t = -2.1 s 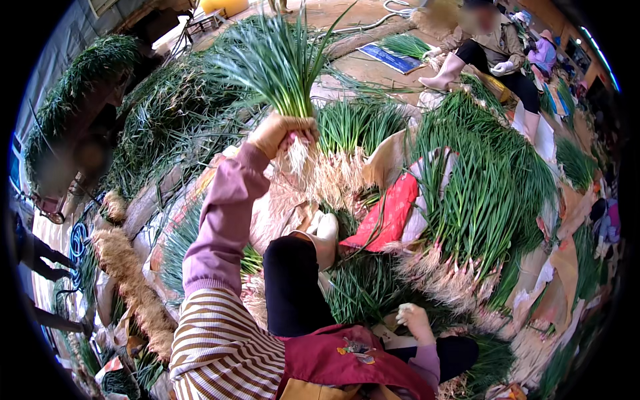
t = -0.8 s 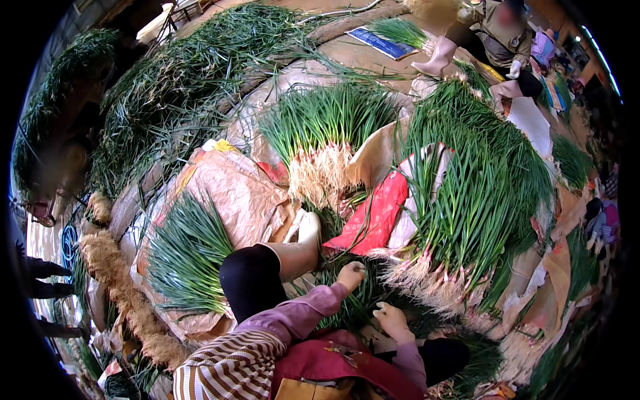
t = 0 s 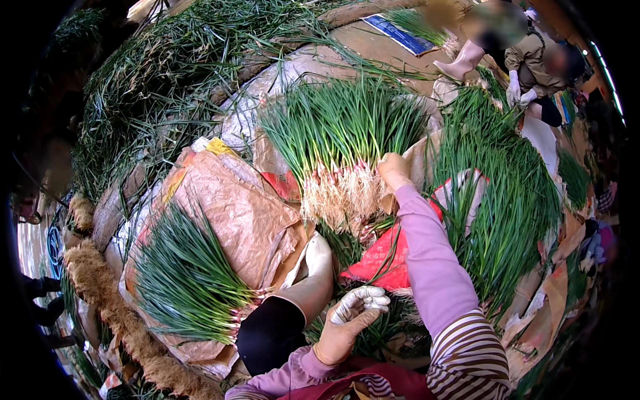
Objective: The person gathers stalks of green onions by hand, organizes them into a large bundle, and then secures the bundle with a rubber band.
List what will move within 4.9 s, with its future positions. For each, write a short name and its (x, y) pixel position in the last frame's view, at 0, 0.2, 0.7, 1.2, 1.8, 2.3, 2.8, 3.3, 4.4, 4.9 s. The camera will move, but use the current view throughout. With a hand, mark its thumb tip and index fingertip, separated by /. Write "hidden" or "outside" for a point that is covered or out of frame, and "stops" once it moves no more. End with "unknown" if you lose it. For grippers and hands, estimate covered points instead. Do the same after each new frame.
bunch of green onions with pink bulbs: (375, 135) (403, 122) (395, 271) (399, 285) (406, 289) (415, 302) (422, 313) stops
left hand: (377, 311)/(380, 293) (375, 308)/(378, 292) (396, 305)/(400, 300) (392, 312)/(396, 309) (407, 320)/(409, 317) (418, 327)/(417, 324) (414, 337)/(412, 340) (405, 339)/(405, 340) (415, 337)/(412, 339) (410, 340)/(410, 337)
right hand: (383, 164)/(385, 164) (432, 141)/(428, 139) (386, 325)/(394, 316) (439, 329)/(437, 325) (460, 290)/(461, 290) (417, 341)/(420, 339) (396, 333)/(395, 331) (398, 331)/(393, 333) (420, 328)/(420, 330) (442, 313)/(434, 313)

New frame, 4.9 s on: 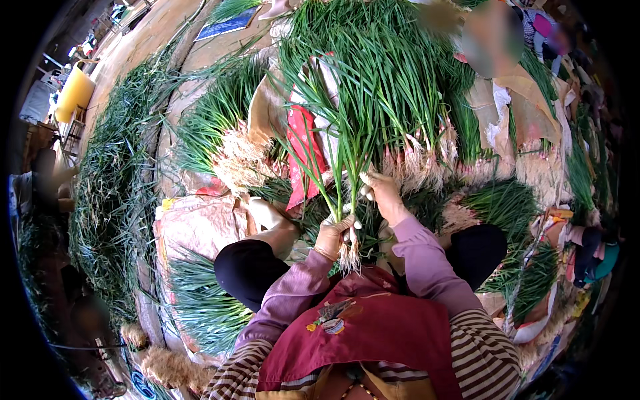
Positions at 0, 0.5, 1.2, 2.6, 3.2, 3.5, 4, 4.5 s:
bunch of green onions with pink bulbs: (340, 188) (340, 192) (335, 191) (321, 192) (320, 194) (313, 197) (311, 193) (319, 198)
left hand: (351, 216)/(353, 213) (360, 227)/(352, 225) (354, 223)/(349, 220) (344, 214)/(345, 216) (343, 216)/(345, 221) (336, 216)/(337, 218) (340, 208)/(334, 198) (342, 221)/(340, 215)
right hand: (367, 174)/(361, 180) (357, 186)/(361, 190) (378, 194)/(378, 199) (344, 201)/(344, 207) (350, 199)/(349, 208) (359, 224)/(363, 223) (348, 220)/(353, 220) (343, 189)/(344, 197)

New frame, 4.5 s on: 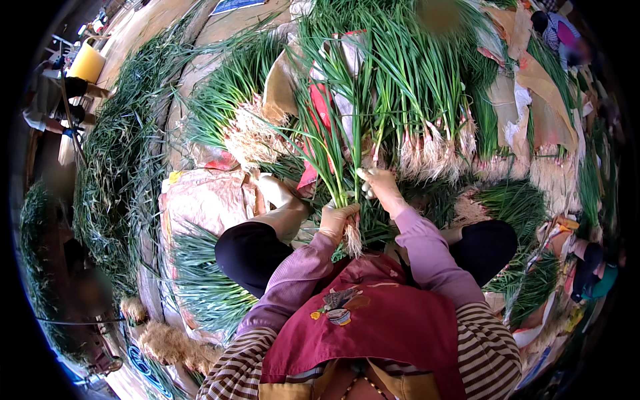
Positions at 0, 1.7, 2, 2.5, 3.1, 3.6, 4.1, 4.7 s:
bunch of green onions with pink bulbs: (335, 178) (332, 172) (334, 174) (340, 178) (326, 170) (338, 172) (316, 168) (337, 168)
left hand: (357, 204)/(355, 198) (349, 195)/(347, 189) (352, 202)/(351, 201) (355, 204)/(358, 202) (344, 196)/(346, 193) (358, 205)/(357, 194) (344, 198)/(342, 194) (355, 201)/(354, 207)
right hand: (360, 172)/(361, 180) (354, 208)/(354, 209) (363, 180)/(360, 186) (361, 181)/(351, 185) (376, 164)/(382, 169) (373, 180)/(367, 187) (374, 167)/(379, 176) (364, 187)/(366, 190)

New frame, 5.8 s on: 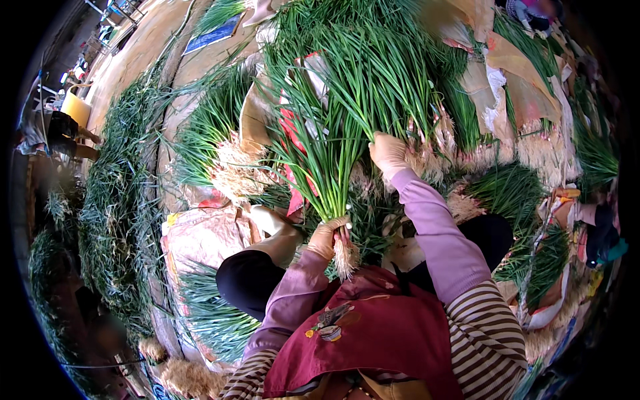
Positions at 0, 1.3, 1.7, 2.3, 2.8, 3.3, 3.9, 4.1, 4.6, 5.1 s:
bunch of green onions with pink bulbs: (328, 188) (329, 185) (323, 184) (335, 186) (337, 186) (341, 189) (335, 183) (336, 183) (331, 185) (337, 186)
left hand: (346, 216)/(345, 222) (351, 217)/(356, 222) (344, 215)/(350, 218) (355, 215)/(359, 223) (355, 221)/(359, 224) (361, 225)/(362, 234) (357, 224)/(362, 226) (360, 222)/(369, 222) (354, 221)/(357, 226) (360, 220)/(364, 219)
right hand: (370, 144)/(380, 141) (351, 198)/(353, 198) (360, 203)/(357, 207) (370, 229)/(373, 232) (362, 196)/(361, 204) (365, 220)/(367, 226) (430, 139)/(432, 139) (402, 168)/(403, 171) (399, 157)/(401, 167) (365, 205)/(365, 203)

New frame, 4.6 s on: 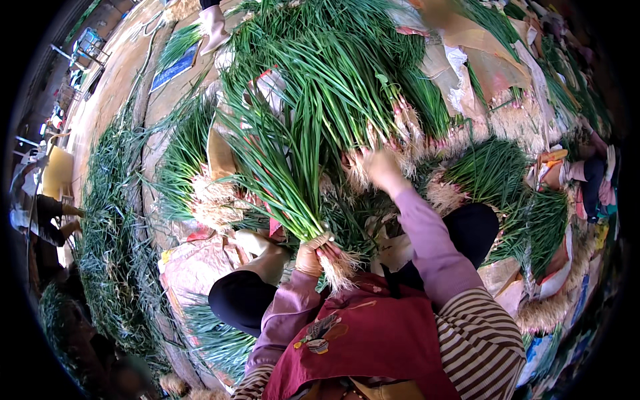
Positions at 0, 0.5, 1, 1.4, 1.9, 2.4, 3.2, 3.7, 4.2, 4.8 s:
left hand: (327, 233)/(331, 237) (332, 231)/(338, 230) (330, 227)/(335, 223) (334, 228)/(340, 236) (333, 230)/(341, 235) (319, 230)/(332, 233) (330, 231)/(338, 239) (327, 232)/(336, 240) (316, 247)/(324, 233) (320, 230)/(325, 222)
right hand: (363, 161)/(367, 170) (335, 215)/(336, 214) (394, 142)/(396, 144) (348, 209)/(359, 216) (334, 207)/(342, 207) (368, 152)/(374, 151) (330, 202)/(333, 206) (332, 203)/(326, 214) (355, 190)/(350, 194) (349, 136)/(357, 134)

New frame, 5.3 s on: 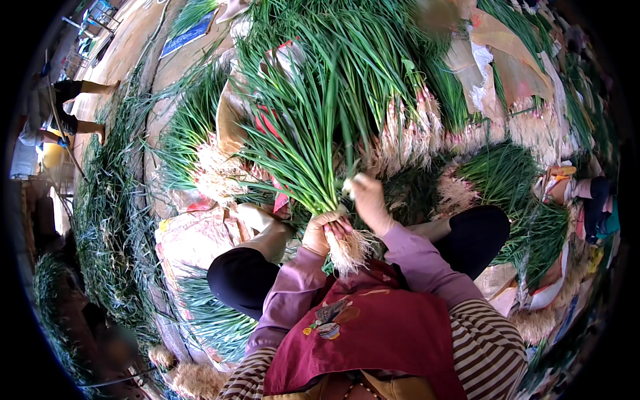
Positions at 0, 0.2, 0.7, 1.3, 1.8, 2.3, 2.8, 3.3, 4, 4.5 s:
bunch of green onions with pink bulbs: (313, 182) (309, 185) (298, 180) (312, 186) (307, 185) (292, 185) (300, 184) (310, 185) stops
left hand: (336, 211)/(342, 220) (328, 215)/(335, 223) (322, 220)/(326, 208) (334, 213)/(344, 211) (325, 216)/(330, 226) (301, 231)/(312, 218) (320, 213)/(333, 202) (330, 213)/(339, 219) (332, 218)/(341, 221) (333, 222)/(344, 222)
right hand: (348, 184)/(348, 189) (367, 210)/(372, 207) (370, 149)/(373, 149) (370, 191)/(366, 196) (354, 190)/(356, 188) (339, 206)/(338, 197) (377, 149)/(373, 149) (347, 190)/(350, 190) (339, 172)/(340, 173) (340, 183)/(336, 190)

